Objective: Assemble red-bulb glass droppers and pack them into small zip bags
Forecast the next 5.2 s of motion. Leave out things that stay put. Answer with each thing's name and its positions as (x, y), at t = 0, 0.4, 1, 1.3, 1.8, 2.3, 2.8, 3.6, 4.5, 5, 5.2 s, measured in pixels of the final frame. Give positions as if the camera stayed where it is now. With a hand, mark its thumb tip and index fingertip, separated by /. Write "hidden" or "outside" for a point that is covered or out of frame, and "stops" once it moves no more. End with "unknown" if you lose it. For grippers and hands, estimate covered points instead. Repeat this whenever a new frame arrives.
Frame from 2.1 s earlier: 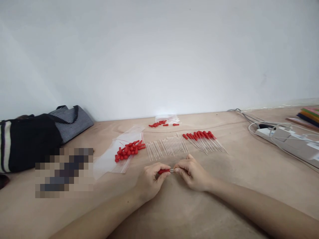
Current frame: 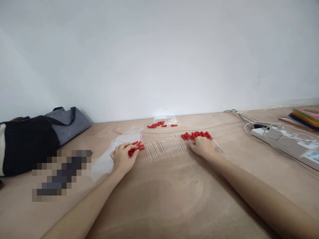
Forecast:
red rubber bulb: hidden hidden hidden (152, 157) (162, 165) (161, 169) (164, 172) (165, 170) (162, 165) (192, 137) (193, 137)
glass dropper tube: hidden hidden hidden (183, 141) (174, 164) (172, 168) (173, 171) (173, 169) (174, 166) (197, 144) hidden
left hand: (137, 149)/(138, 149) (137, 150)/(137, 148) (141, 147)/(141, 147) (154, 159)/(156, 158) (164, 168)/(167, 166) (165, 169)/(167, 171) (167, 172)/(170, 175) (167, 171)/(172, 170) (164, 169)/(166, 159) (137, 152)/(138, 149) (136, 152)/(137, 150)
right hand: (192, 142)/(195, 146) (187, 140)/(192, 143) (182, 143)/(184, 143) (184, 143)/(184, 145) (179, 168)/(175, 169) (179, 170)/(173, 170) (177, 171)/(173, 174) (175, 169)/(176, 176) (178, 168)/(176, 171) (197, 142)/(194, 141) (196, 142)/(196, 142)

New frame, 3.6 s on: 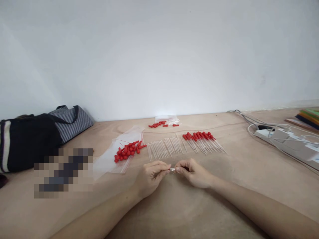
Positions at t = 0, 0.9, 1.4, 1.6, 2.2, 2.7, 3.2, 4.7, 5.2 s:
red rubber bulb: (165, 170) (162, 166) (194, 137) (194, 137) hidden hidden hidden hidden hidden
glass dropper tube: (174, 169) (175, 166) (198, 144) hidden hidden hidden hidden hidden hidden
red rubber bulb: (143, 147) (143, 147) (143, 147) (143, 147) (151, 155) (159, 163) (160, 166) (162, 175) (162, 175)
glass dropper tube: hidden hidden hidden hidden hidden (180, 155) (173, 166) (172, 174) (172, 175)
left hand: (168, 171)/(173, 171) (164, 169)/(166, 159) (138, 151)/(138, 148) (137, 152)/(137, 150) (144, 144)/(143, 146) (159, 164)/(160, 163) (163, 167)/(166, 167) (169, 175)/(169, 177) (169, 175)/(168, 177)
right hand: (176, 169)/(176, 176) (178, 169)/(176, 172) (199, 142)/(195, 141) (198, 142)/(197, 142) (184, 147)/(183, 144) (184, 158)/(182, 159) (177, 168)/(170, 167) (175, 174)/(170, 179) (174, 175)/(168, 180)

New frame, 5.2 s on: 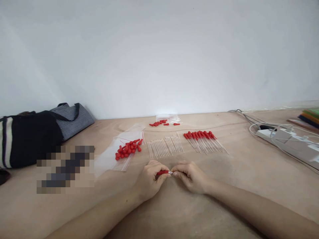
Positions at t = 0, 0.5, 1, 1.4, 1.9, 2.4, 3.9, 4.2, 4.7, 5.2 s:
red rubber bulb: (163, 173) (165, 158) (183, 138) hidden hidden hidden hidden hidden hidden hidden
glass dropper tube: (172, 173) (177, 162) hidden hidden hidden hidden hidden hidden hidden hidden
left hand: (169, 173)/(169, 175) (163, 164)/(163, 153) (134, 155)/(136, 146) (140, 151)/(137, 151) (140, 148)/(137, 150) (159, 174)/(160, 174) (165, 169)/(168, 170) (167, 171)/(167, 172) (169, 173)/(169, 174) (168, 173)/(168, 175)
right hand: (175, 173)/(168, 177) (181, 161)/(178, 165) (188, 142)/(188, 141) (178, 137)/(181, 137) (177, 135)/(180, 135) (179, 136)/(182, 135) (178, 171)/(174, 173) (180, 170)/(173, 171) (177, 171)/(172, 175) (173, 170)/(168, 176)

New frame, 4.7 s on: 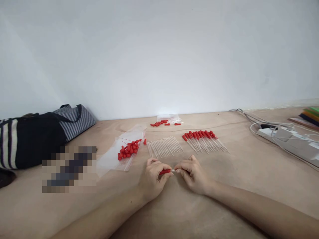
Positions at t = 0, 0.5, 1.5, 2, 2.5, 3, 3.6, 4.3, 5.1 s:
red rubber bulb: (165, 171) (165, 172) (166, 170) (167, 166) (185, 137) hidden hidden hidden hidden
red rubber bulb: (145, 141) (145, 141) (145, 141) (145, 141) (145, 141) (145, 140) (160, 150) (166, 160) (167, 161)
left hand: (172, 172)/(171, 173) (171, 172)/(170, 174) (171, 172)/(172, 176) (171, 168)/(171, 162) (139, 148)/(137, 145) (147, 140)/(143, 142) (158, 152)/(159, 153) (166, 163)/(168, 162) (170, 164)/(169, 164)
right hand: (179, 170)/(175, 175) (175, 169)/(171, 176) (176, 169)/(174, 176) (183, 169)/(181, 172) (191, 141)/(191, 143) (188, 137)/(189, 136) (179, 144)/(179, 144) (184, 163)/(181, 164) (181, 165)/(178, 167)

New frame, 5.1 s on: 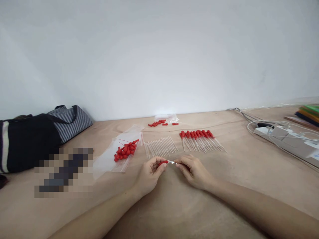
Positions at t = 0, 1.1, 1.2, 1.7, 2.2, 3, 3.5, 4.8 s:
red rubber bulb: (163, 162) (165, 173) (165, 173) (166, 172) (166, 168) (166, 170) (168, 166) (181, 135)
glass dropper tube: (174, 163) (175, 172) (175, 172) (175, 172) (177, 169) (178, 172) (180, 169) hidden
left hand: (167, 165)/(167, 165) (171, 173)/(172, 173) (171, 174)/(172, 173) (172, 175)/(172, 175) (170, 172)/(169, 170) (171, 172)/(165, 174) (171, 179)/(168, 167) (135, 147)/(134, 148)
right hand: (178, 165)/(175, 168) (176, 171)/(176, 178) (176, 171)/(175, 179) (173, 172)/(179, 181) (182, 171)/(182, 175) (179, 171)/(181, 180) (181, 169)/(183, 178) (185, 140)/(189, 141)

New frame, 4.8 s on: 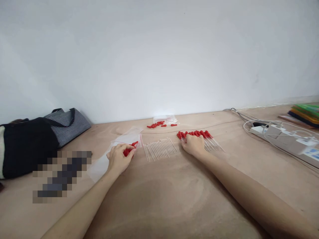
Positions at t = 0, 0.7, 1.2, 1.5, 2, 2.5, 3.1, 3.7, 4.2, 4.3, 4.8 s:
glass dropper tube: hidden (172, 141) (179, 137) (179, 154) (175, 165) (173, 168) (173, 171) (174, 170) (180, 152) (182, 147) hidden
red rubber bulb: hidden hidden (140, 134) (165, 168) (163, 166) (161, 170) (163, 173) (164, 171) (172, 145) (175, 140) (177, 137)
left hand: (134, 149)/(134, 150) (130, 143)/(130, 143) (142, 137)/(141, 138) (166, 170)/(169, 168) (166, 169)/(169, 168) (165, 169)/(166, 172) (167, 173)/(168, 176) (168, 172)/(169, 175) (150, 155)/(153, 152) (144, 151)/(147, 151) (136, 149)/(139, 149)
right hand: (184, 141)/(187, 141) (171, 145)/(174, 145) (181, 141)/(181, 145) (185, 159)/(179, 157) (179, 167)/(178, 171) (180, 168)/(176, 173) (177, 171)/(175, 177) (177, 169)/(177, 177) (181, 154)/(179, 157) (181, 148)/(179, 147) (178, 142)/(178, 142)

